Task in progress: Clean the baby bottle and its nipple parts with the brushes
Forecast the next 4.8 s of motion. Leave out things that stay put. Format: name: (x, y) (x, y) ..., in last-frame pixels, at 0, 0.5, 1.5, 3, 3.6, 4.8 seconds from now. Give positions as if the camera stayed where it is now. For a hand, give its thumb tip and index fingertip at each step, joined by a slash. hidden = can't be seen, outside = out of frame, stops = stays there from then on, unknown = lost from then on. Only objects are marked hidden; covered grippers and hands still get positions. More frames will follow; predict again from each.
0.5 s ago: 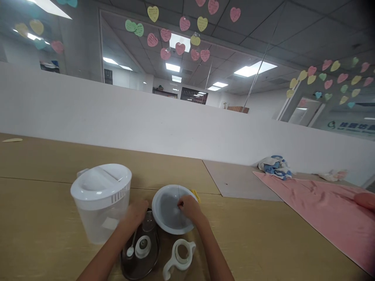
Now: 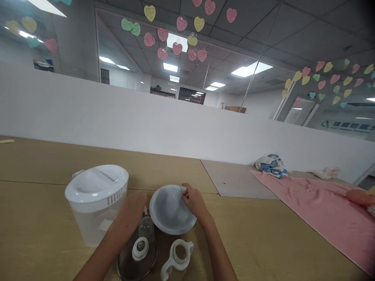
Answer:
thin wire straw brush: (184, 194) (196, 186) (179, 195) (174, 198) (176, 194) (189, 190)
clear bottle straw with white weight: (145, 209) (170, 205) (172, 201) (169, 200) (169, 199) (179, 196)
left hand: (141, 203)/(145, 205) (167, 200)/(170, 201) (172, 199)/(174, 200) (169, 200)/(173, 204) (170, 198)/(172, 202) (175, 196)/(179, 196)
right hand: (185, 197)/(181, 188) (185, 191)/(184, 191) (185, 191)/(175, 190) (183, 207)/(176, 190) (181, 208)/(180, 184) (198, 181)/(197, 187)

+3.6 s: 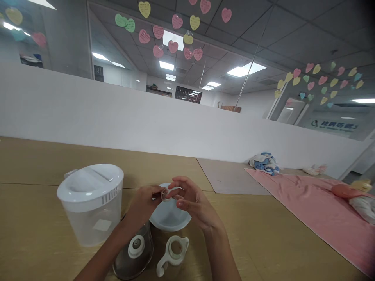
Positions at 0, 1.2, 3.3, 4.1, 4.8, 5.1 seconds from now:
thin wire straw brush: (171, 191) (184, 187) hidden hidden (173, 204) (173, 204)
clear bottle straw with white weight: (165, 196) (175, 193) hidden (181, 213) (184, 230) (180, 233)
left hand: (165, 195)/(168, 200) (171, 194)/(175, 193) unknown
right hand: (176, 204)/(175, 181) (193, 178)/(192, 184) (194, 189)/(194, 191) (184, 201)/(178, 200) (180, 237)/(182, 222) (179, 242)/(185, 231)

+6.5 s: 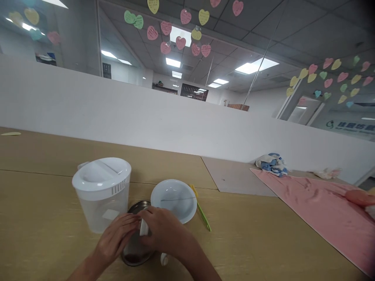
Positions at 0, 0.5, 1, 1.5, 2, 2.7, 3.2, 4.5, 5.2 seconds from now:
bottle nipple with white collar: (144, 227) (143, 238) (151, 232) (187, 227) (176, 241) (173, 244) (171, 237) (169, 231) (172, 233)
baby bottle with white handles: (169, 258) (173, 254) (175, 250) (178, 247) (174, 247) (171, 258) (170, 254) (158, 250) (163, 246)
left hand: (131, 231)/(138, 226) (131, 233)/(136, 230) (137, 231)/(143, 220) (165, 262)/(167, 249) (165, 262)/(167, 256) (162, 265)/(168, 243) (160, 256)/(165, 236) (161, 253)/(165, 233) (143, 231)/(146, 214)
right hand: (139, 242)/(138, 222) (136, 255)/(146, 240) (160, 239)/(153, 231) (189, 238)/(182, 226) (188, 248)/(174, 234) (168, 243)/(176, 239) (170, 262)/(177, 247) (166, 235)/(174, 213) (162, 235)/(174, 224)

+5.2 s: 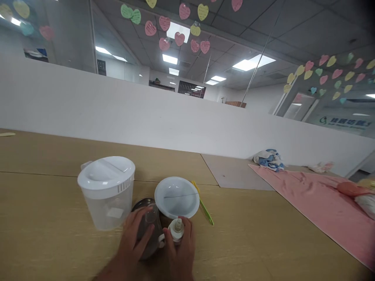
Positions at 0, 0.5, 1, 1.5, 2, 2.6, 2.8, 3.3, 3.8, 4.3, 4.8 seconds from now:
clear dome bottle cap: (151, 215) (150, 214) (178, 231) (178, 222) stops
left hand: (149, 227)/(152, 210) (146, 226)/(144, 220) (157, 250)/(164, 229) (157, 253)/(169, 230) (159, 250)/(170, 228) (158, 254)/(170, 227) (159, 255)/(170, 228) (160, 256)/(170, 230) (159, 255)/(169, 230) stops
right hand: (168, 230)/(179, 219) (172, 238)/(187, 220) (172, 240)/(186, 225) (174, 236)/(186, 221) (175, 238)/(187, 220) (172, 236)/(184, 220) stops

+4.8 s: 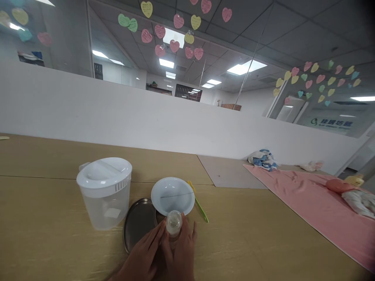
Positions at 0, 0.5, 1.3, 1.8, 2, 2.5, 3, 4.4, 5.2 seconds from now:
yellow sponge brush with green handle: (198, 203) (198, 203) (198, 203) (198, 203) (198, 203) (198, 203) (198, 203) (194, 199) (203, 197)
clear dome bottle cap: (174, 221) (172, 222) (172, 221) (173, 221) (173, 221) (181, 219) (193, 205) hidden hidden
right hand: (166, 233)/(179, 214) (167, 230)/(177, 217) (169, 228)/(176, 217) (168, 228)/(176, 217) (169, 227)/(176, 218) (177, 224)/(179, 213) (186, 213)/(195, 197) (196, 203)/(197, 200) (206, 203)/(203, 196)

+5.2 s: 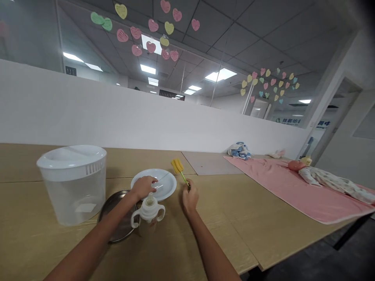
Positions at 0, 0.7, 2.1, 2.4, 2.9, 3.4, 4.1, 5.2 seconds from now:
yellow sponge brush with green handle: (184, 177) (177, 184) (182, 190) (182, 190) (184, 193) stops
clear dome bottle cap: hidden (154, 170) (156, 197) (154, 197) (152, 199) (154, 199) (177, 182) (167, 190)
baby bottle with white handles: (149, 217) (149, 217) (149, 217) (149, 217) (150, 216) (152, 214) (156, 215) (156, 215)
left hand: (156, 189)/(159, 183) (158, 166)/(161, 166) (154, 205)/(162, 194) (152, 206)/(160, 194) (154, 211)/(161, 194) (153, 219)/(152, 192) (157, 223)/(154, 194) (157, 223)/(155, 196)
right hand: (188, 185)/(185, 180) (183, 186)/(177, 182) (186, 193)/(184, 189) (186, 193)/(184, 188) (168, 199)/(166, 190) (155, 209)/(160, 191) (174, 191)/(180, 180) (168, 189)/(168, 181)

